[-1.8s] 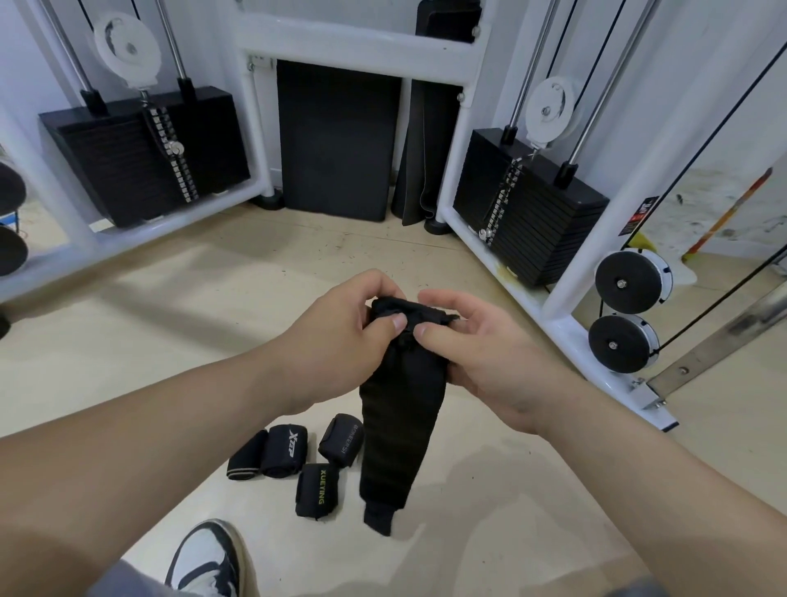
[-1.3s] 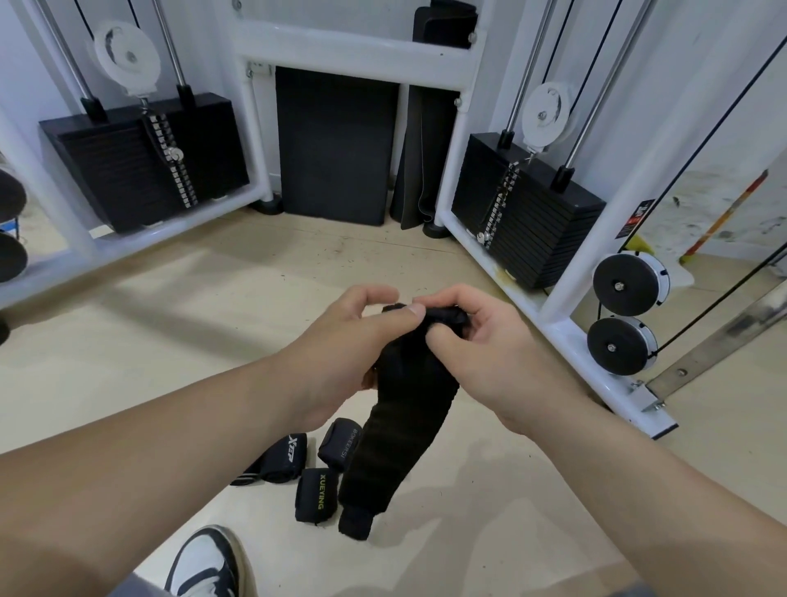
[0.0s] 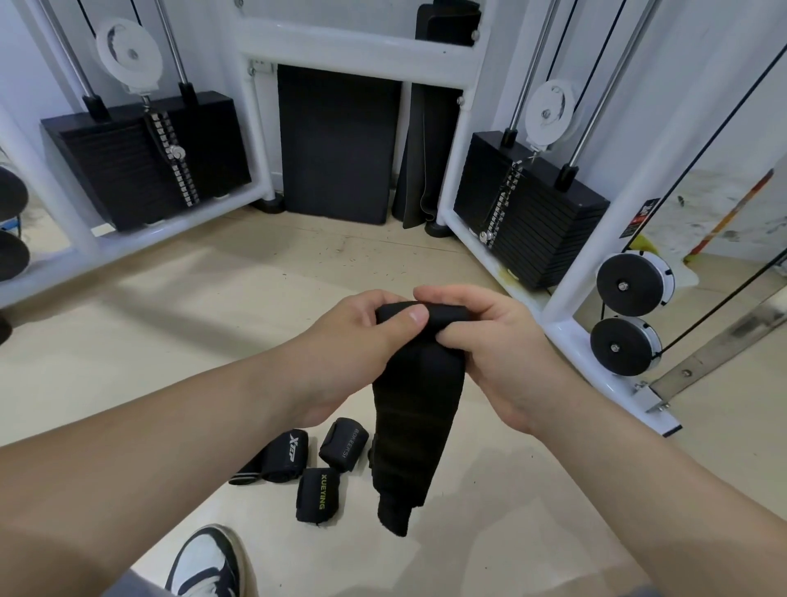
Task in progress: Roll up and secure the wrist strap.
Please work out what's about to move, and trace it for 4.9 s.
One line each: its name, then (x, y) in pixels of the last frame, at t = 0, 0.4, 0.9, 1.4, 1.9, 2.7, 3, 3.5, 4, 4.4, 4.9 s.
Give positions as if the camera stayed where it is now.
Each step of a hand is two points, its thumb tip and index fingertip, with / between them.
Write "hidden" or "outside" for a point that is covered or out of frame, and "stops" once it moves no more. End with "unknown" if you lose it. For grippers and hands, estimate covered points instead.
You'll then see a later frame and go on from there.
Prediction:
black wrist strap with white lettering: (418, 388) (409, 379) (419, 380) (410, 372) (410, 379) (401, 395) (413, 362) (414, 363) (414, 364) (412, 361) (416, 347)
left hand: (420, 312)/(425, 319) (419, 338)/(421, 312) (419, 312)/(420, 313) (424, 303)/(433, 288) (410, 323)/(426, 284) (413, 322)/(413, 297) (418, 338)/(411, 302) (415, 314)/(418, 311) (425, 330)/(412, 298) (419, 299)/(437, 317) (419, 326)/(425, 303)
right hand: (439, 341)/(417, 294) (432, 322)/(419, 316) (428, 347)/(419, 308) (437, 288)/(398, 297) (419, 318)/(405, 307) (422, 295)/(392, 316) (427, 314)/(412, 311) (430, 359)/(418, 305) (429, 306)/(407, 311) (425, 349)/(429, 304) (427, 303)/(404, 308)

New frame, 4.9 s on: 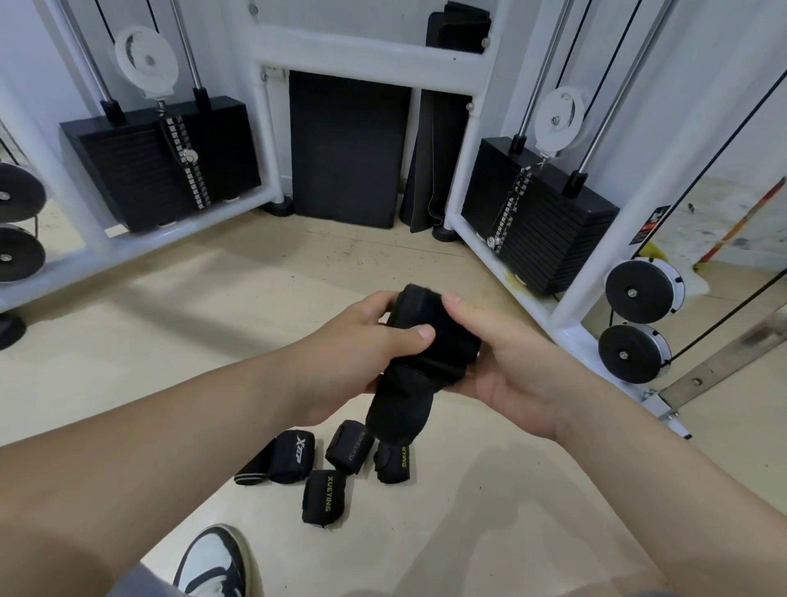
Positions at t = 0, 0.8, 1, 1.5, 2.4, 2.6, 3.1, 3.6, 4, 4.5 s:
black wrist strap with white lettering: (427, 351) (447, 329) (448, 330) (448, 326) (434, 334) (435, 336) (444, 336) (439, 345) (448, 380) (416, 466)
left hand: (430, 330)/(436, 307) (410, 341)/(392, 340) (397, 322)/(407, 325) (410, 322)/(427, 328) (438, 332)/(396, 326) (415, 296)/(405, 323) (412, 321)/(402, 322) (411, 326)/(393, 338) (438, 379)/(403, 381) (398, 472)/(398, 451)
right hand: (439, 307)/(415, 311) (435, 342)/(451, 319) (438, 349)/(439, 311) (433, 341)/(440, 306) (418, 365)/(413, 319) (428, 339)/(417, 317) (436, 333)/(433, 315) (434, 362)/(419, 327) (420, 366)/(421, 354) (383, 451)/(393, 453)

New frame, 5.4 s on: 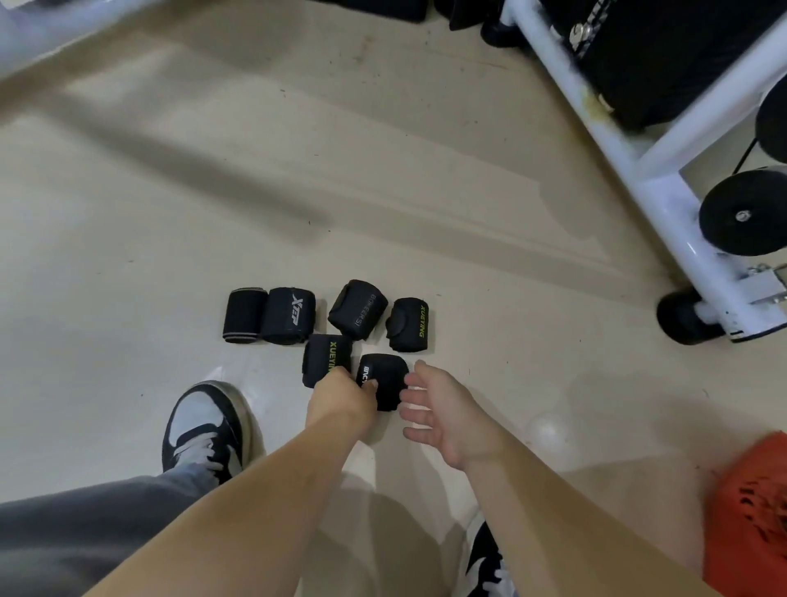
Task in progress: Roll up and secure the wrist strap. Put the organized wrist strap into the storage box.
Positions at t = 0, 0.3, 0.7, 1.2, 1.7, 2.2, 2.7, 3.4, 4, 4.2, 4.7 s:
left hand: (370, 380)/(355, 392) (348, 390)/(346, 393) (109, 465)/(132, 473) outside unknown
right hand: (414, 370)/(400, 383) (395, 395)/(399, 400) (70, 453)/(43, 517) outside unknown

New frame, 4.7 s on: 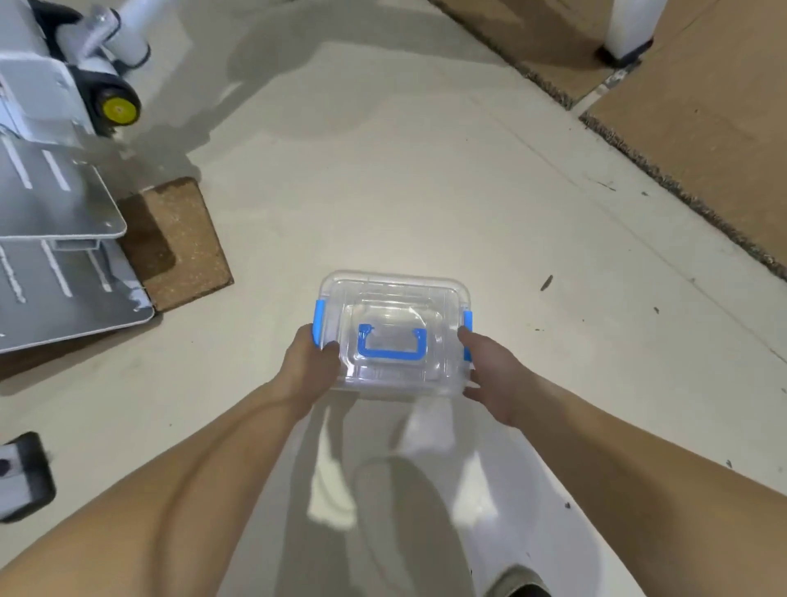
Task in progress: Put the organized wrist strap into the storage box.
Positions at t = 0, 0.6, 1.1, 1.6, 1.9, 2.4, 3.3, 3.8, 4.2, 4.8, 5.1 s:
clear storage box with blue latches: (392, 340) outside hidden hidden hidden hidden hidden hidden hidden hidden hidden

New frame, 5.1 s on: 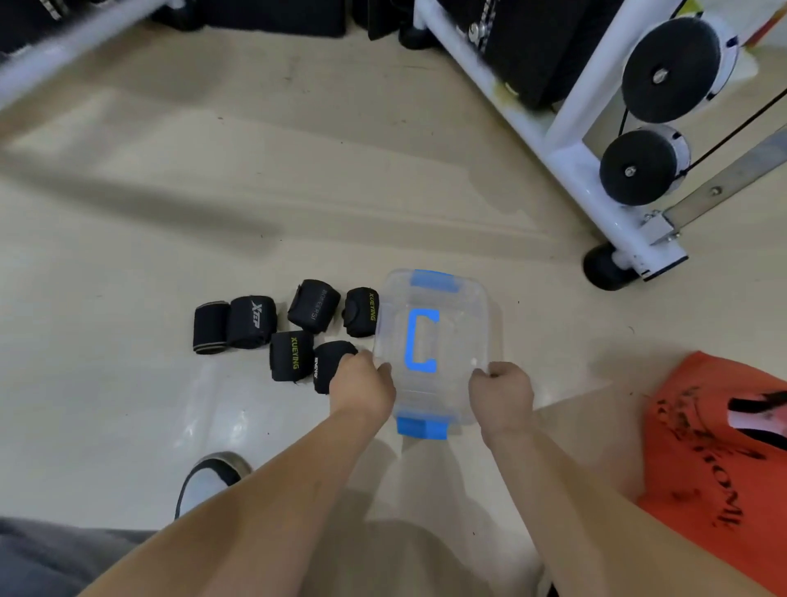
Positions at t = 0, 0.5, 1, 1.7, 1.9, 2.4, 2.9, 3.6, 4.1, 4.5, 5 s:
black wrist strap with white lettering: (331, 364) (331, 364) (331, 364) (331, 364) (331, 364) (331, 364) (331, 364) (349, 363) (356, 348) (420, 361) (433, 403)
black wrist strap with yellow lettering: (360, 311) (360, 311) (360, 311) (360, 311) (360, 311) (360, 311) (360, 311) (347, 304) (411, 277) (440, 328) (425, 337)
clear storage box with blue latches: (430, 353) (428, 355) (415, 369) (418, 364) (429, 369) stops
clear lid with blue handle: (430, 343) (431, 344) (445, 318) (553, 362) (528, 369) (527, 359) stops
left hand: (380, 365)/(373, 382) (378, 357)/(366, 367) (385, 332)/(381, 354) (362, 396)/(368, 375) (360, 401)/(376, 394) (379, 416)/(402, 407) (311, 389)/(308, 380) (358, 369)/(335, 354) (371, 346)/(344, 342) (432, 382)/(417, 354) (415, 398)/(417, 375)
right hand: (481, 385)/(483, 393) (465, 381)/(476, 394) (481, 330)/(485, 338) (527, 403)/(532, 400) (512, 387)/(503, 364) (429, 364)/(426, 355) (352, 327)/(354, 333) (343, 319)/(363, 294) (390, 281)/(408, 266) (421, 337)/(444, 328) (409, 337)/(432, 326)

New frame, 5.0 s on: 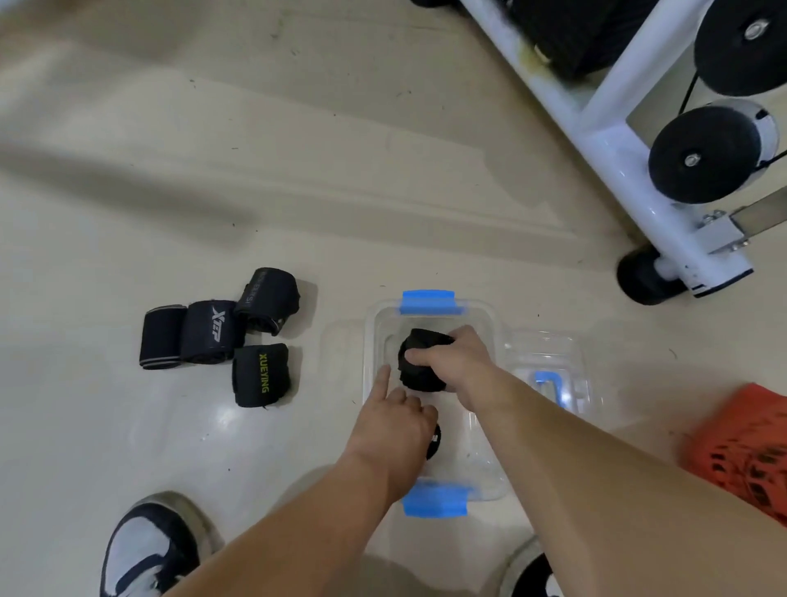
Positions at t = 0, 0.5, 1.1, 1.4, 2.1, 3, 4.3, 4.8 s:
black wrist strap with white lettering: (430, 439) (429, 429) (380, 427) (381, 433) (374, 421) (373, 431) stops
black wrist strap with yellow lettering: (424, 358) (420, 368) (389, 354) (391, 361) (382, 352) (383, 342) stops
black wrist strap with yellow lettering: (261, 374) (261, 374) (261, 374) (261, 374) (261, 374) (263, 368) (358, 384) (434, 421)
black wrist strap with gray lettering: (268, 299) (268, 299) (268, 299) (268, 299) (268, 299) (267, 291) (413, 337) (422, 359)
left hand: (409, 436)/(412, 406) (407, 425)/(407, 398) (365, 445)/(334, 400) (361, 450)/(350, 414) (347, 410)/(359, 381) (271, 375)/(251, 366) (385, 404)/(345, 377) (431, 439)/(424, 414)
right hand: (404, 359)/(434, 344) (410, 356)/(435, 367) (383, 356)/(401, 365) (354, 404)/(380, 426) (381, 365)/(393, 342) (237, 288)/(281, 286) (402, 363)/(430, 335) (442, 346)/(428, 349)

